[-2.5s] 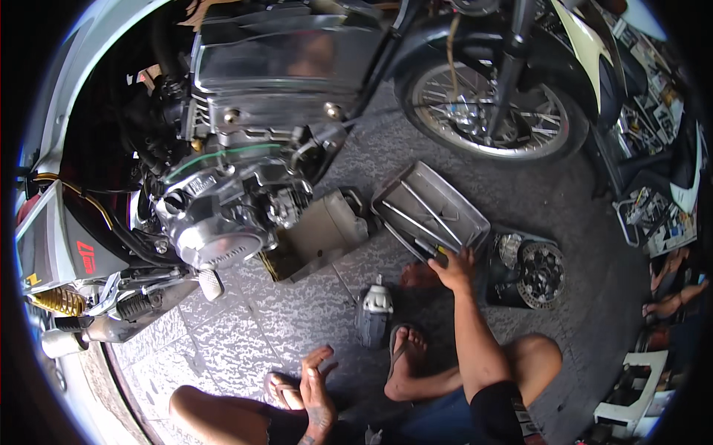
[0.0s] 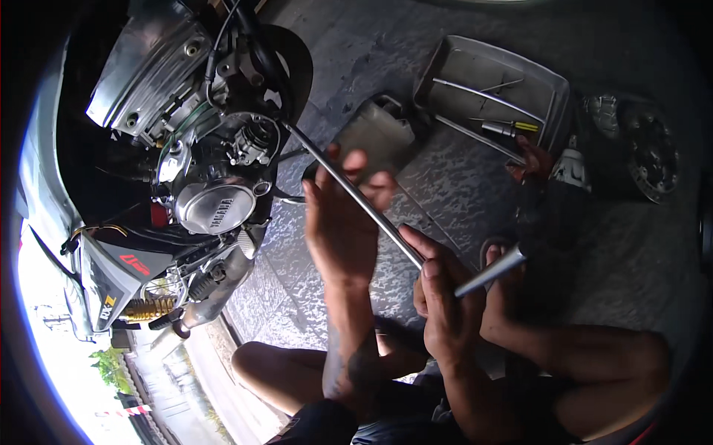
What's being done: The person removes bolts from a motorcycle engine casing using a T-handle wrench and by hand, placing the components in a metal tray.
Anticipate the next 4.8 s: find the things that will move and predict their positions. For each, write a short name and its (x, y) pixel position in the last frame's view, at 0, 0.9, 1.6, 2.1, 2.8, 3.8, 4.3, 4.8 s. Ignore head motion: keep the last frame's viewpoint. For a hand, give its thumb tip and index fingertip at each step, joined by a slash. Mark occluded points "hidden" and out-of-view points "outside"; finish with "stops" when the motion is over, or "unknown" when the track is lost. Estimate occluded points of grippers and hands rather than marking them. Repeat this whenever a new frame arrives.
steel T-handle wrench: (373, 214) (343, 229) (356, 186) (310, 208) (342, 193) (341, 205) (351, 203) (366, 192)
left hand: (326, 182)/(356, 153) (390, 281)/(377, 210) (372, 196)/(418, 204) (348, 192)/(374, 229) (370, 170)/(370, 220) (347, 184)/(351, 215) (362, 165)/(368, 197) (413, 213)/(428, 235)
right hand: (436, 255)/(412, 233) (370, 281)/(362, 254) (434, 256)/(412, 196) (386, 339)/(373, 304) (373, 363)/(362, 343) (435, 308)/(439, 267) (417, 327)/(416, 285) (436, 283)/(449, 231)

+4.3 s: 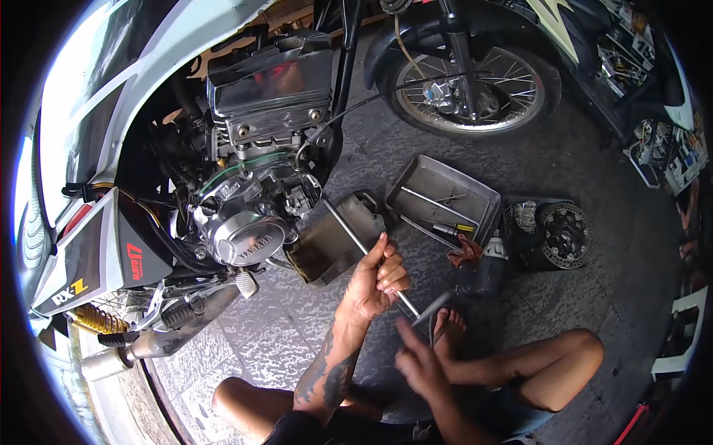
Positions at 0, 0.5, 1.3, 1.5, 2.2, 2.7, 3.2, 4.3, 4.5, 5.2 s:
steel T-handle wrench: (371, 258) (386, 251) (374, 259) (377, 259) (379, 263) (361, 264) (348, 298) (364, 269) (379, 256) (374, 238)
left hand: (380, 235)/(387, 254) (412, 266)/(417, 282) (388, 259)/(391, 269) (385, 255)/(391, 270) (398, 266)/(403, 281) (377, 270)/(383, 286) (365, 305)/(372, 327) (384, 272)/(392, 301) (396, 255)/(403, 286) (385, 230)/(399, 257)
right hand: (400, 354)/(399, 323) (431, 301)/(439, 271) (476, 323)/(474, 304) (447, 328)/(449, 308) (437, 378)/(428, 379) (397, 206)/(389, 197) (311, 192)/(313, 207) (514, 214)/(496, 199) (433, 363)/(422, 310) (412, 292)/(401, 276)

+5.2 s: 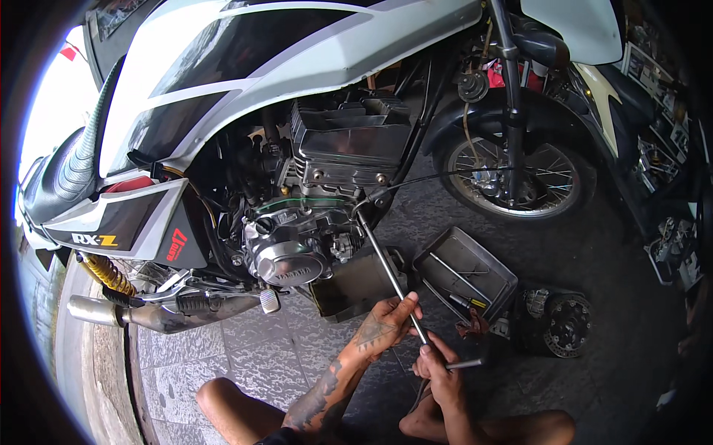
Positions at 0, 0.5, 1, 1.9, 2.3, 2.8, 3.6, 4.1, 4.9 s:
steel T-handle wrench: (401, 296) (392, 298) (392, 303) (400, 296) (412, 306) (402, 300) (412, 314) (393, 314) (410, 330)
left hand: (414, 292)/(418, 317) (359, 390)/(420, 403) (417, 314)/(428, 341) (404, 302)/(406, 318) (436, 330)/(441, 339) (425, 318)/(437, 324) (437, 333)/(436, 348) (418, 341)/(419, 350) (430, 355)/(424, 369)
right hand: (421, 349)/(414, 334) (402, 374)/(394, 340) (443, 346)/(446, 301) (419, 377)/(432, 344) (453, 347)/(458, 334) (495, 370)/(487, 360) (441, 247)/(434, 240) (363, 216)/(369, 224) (536, 302)/(535, 299)

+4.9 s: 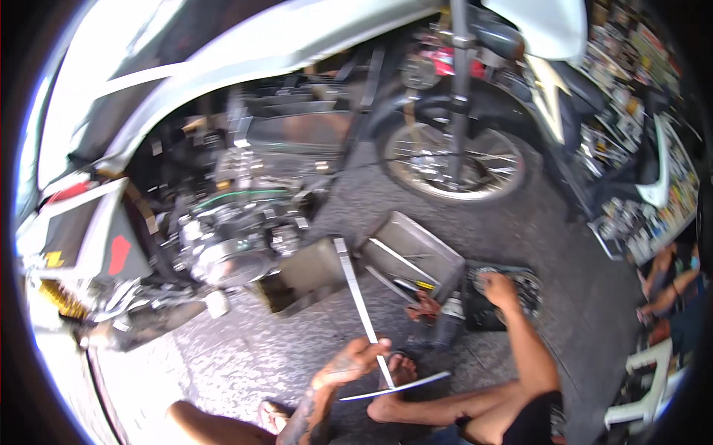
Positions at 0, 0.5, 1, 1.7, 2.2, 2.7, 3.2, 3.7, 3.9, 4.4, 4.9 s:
steel T-handle wrench: (365, 319) (331, 315) (312, 294) (278, 306) (286, 309) (281, 300) (309, 302) (284, 301) (295, 306) (298, 295) (313, 301)
left hand: (390, 343)/(385, 356) (358, 335)/(361, 347) (338, 316)/(344, 334) (237, 406)/(316, 434) (290, 307)/(315, 321) (301, 309)/(321, 329) (322, 312)/(340, 340) (293, 301)/(314, 327) (298, 305)/(322, 334) (311, 304)/(328, 327) (340, 327)/(355, 343)
right hand: (486, 280)/(485, 278) (357, 387)/(363, 362) (350, 360)/(345, 360) (334, 395)/(334, 374) (348, 387)/(331, 344) (314, 406)/(303, 386) (403, 416)/(426, 381) (347, 413)/(327, 387) (481, 431)/(500, 362) (357, 387)/(348, 381) (431, 380)/(432, 342)

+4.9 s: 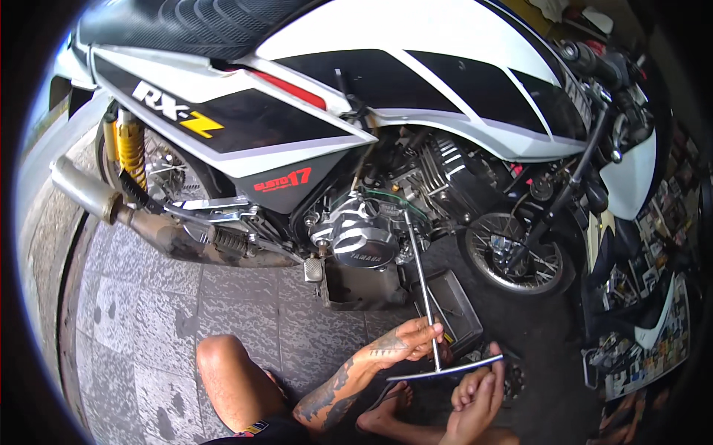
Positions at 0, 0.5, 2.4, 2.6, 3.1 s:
steel T-handle wrench: (427, 300) (427, 295) (409, 294) (420, 294) (419, 296)
right hand: (492, 373)/(491, 353) (388, 387)/(391, 366) (454, 360)/(462, 336) (482, 380)/(481, 357) (404, 375)/(406, 360)

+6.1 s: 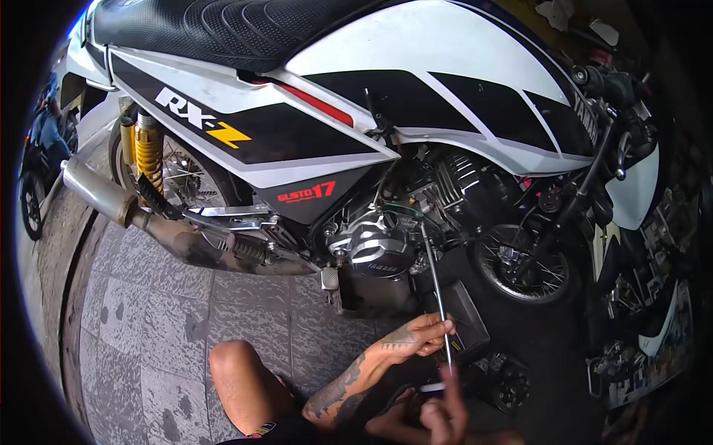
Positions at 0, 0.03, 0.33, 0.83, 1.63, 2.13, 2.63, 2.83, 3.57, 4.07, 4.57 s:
steel T-handle wrench: (441, 306) (444, 307) (436, 311) (401, 310) (399, 308) (415, 317) (411, 314) (394, 308) (401, 304) (386, 299) (406, 301)
small casing bolt: hidden hidden hidden (419, 229) (422, 246) hidden hidden hidden hidden hidden hidden
left hand: (451, 322)/(452, 333) (455, 322)/(455, 333) (445, 324)/(445, 337) (411, 323)/(409, 343) (410, 325)/(403, 343) (420, 341)/(414, 356) (425, 333)/(423, 352) (411, 323)/(409, 340) (415, 315)/(408, 334) (432, 405)/(431, 386) (429, 342)/(424, 369)
right hand: (447, 391)/(457, 374) (436, 396)/(446, 378) (542, 345)/(543, 327) (424, 233)/(432, 234) (425, 253)/(432, 257) (504, 367)/(507, 369) (411, 409)/(429, 373) (398, 379)/(407, 361) (409, 372)/(397, 360) (374, 373)/(377, 355) (403, 397)/(432, 327)

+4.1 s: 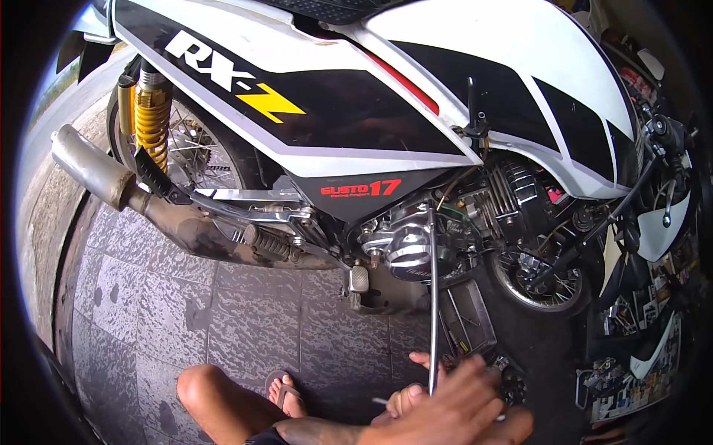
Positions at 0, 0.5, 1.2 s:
steel T-handle wrench: (435, 311) (453, 313) (453, 313)
left hand: (492, 428)/(483, 406) (473, 357)/(461, 381) (470, 352)/(468, 370)
right hand: (410, 386)/(412, 365) (445, 413)/(480, 342) (447, 411)/(458, 381)

